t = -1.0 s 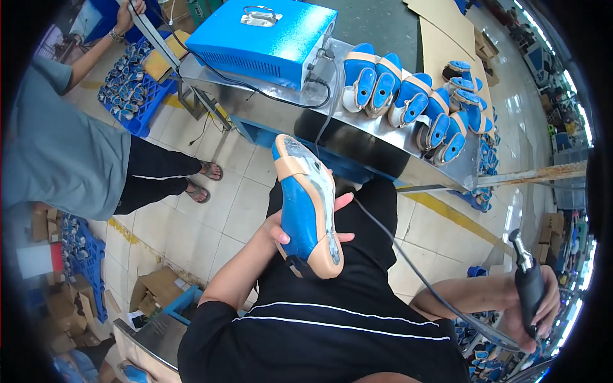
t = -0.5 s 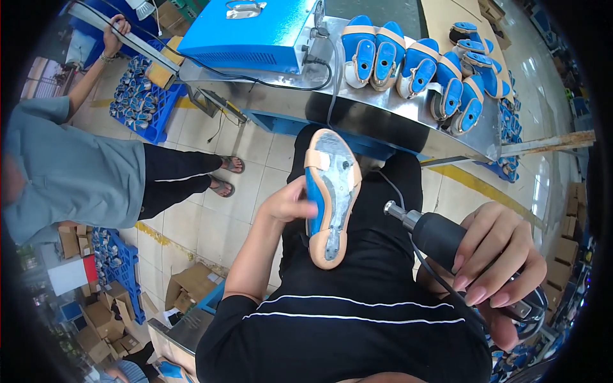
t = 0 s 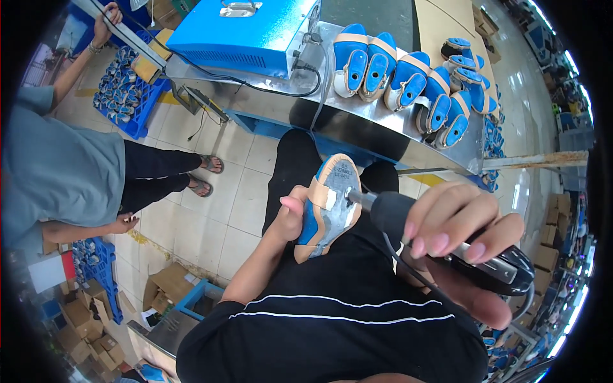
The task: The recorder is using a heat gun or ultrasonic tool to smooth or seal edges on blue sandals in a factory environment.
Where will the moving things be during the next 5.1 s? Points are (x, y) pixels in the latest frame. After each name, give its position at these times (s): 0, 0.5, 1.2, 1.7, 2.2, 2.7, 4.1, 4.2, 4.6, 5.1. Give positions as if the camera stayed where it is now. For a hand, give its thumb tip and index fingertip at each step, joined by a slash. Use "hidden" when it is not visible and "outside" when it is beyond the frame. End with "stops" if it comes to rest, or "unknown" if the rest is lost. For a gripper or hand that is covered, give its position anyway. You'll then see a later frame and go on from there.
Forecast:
black corded handheld ultrasonic tool: (441, 237) (420, 214) (419, 208) (424, 193) (425, 217) (421, 216) (442, 199) (443, 198) (440, 196) (439, 181)
left hand: (278, 201)/(338, 195) (293, 198)/(339, 205) (305, 218)/(336, 212) (297, 214)/(338, 204) (284, 191)/(339, 194) (299, 199)/(334, 200) (268, 186)/(319, 163) (270, 186)/(323, 165) (270, 185)/(329, 171) (270, 184)/(327, 168)
right hand: (483, 336)/(476, 254) (469, 314)/(445, 215) (459, 292)/(434, 208) (470, 234)/(441, 186) (465, 274)/(441, 218) (457, 276)/(438, 212) (471, 261)/(455, 201) (470, 258)/(453, 197) (459, 248)/(445, 194) (436, 196)/(428, 172)

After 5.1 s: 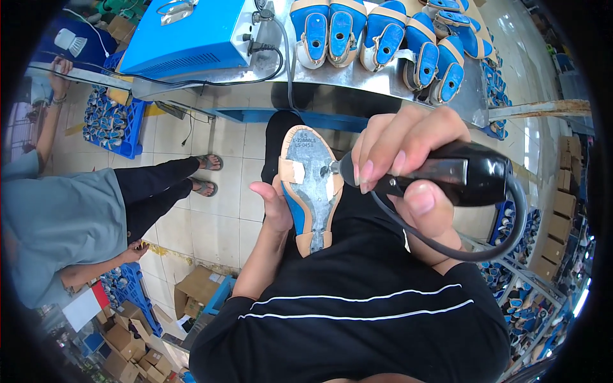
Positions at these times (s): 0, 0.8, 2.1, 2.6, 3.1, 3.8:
tan sandal on blue shoe last: (309, 188) (308, 184) (309, 182) (312, 183) (313, 186) (292, 182)
black corded handheld ultrasonic tool: (421, 173) (432, 199) (400, 228) (359, 248) (347, 246) (381, 230)
left hand: (244, 188)/(308, 152) (243, 176)/(305, 149) (251, 162)/(311, 143) (257, 159)/(311, 146) (263, 158)/(314, 153) (236, 163)/(281, 139)
right hand: (415, 202)/(406, 159) (472, 252)/(450, 196) (443, 272)/(431, 228) (369, 287)/(361, 254) (327, 266)/(330, 244) (413, 277)/(401, 233)

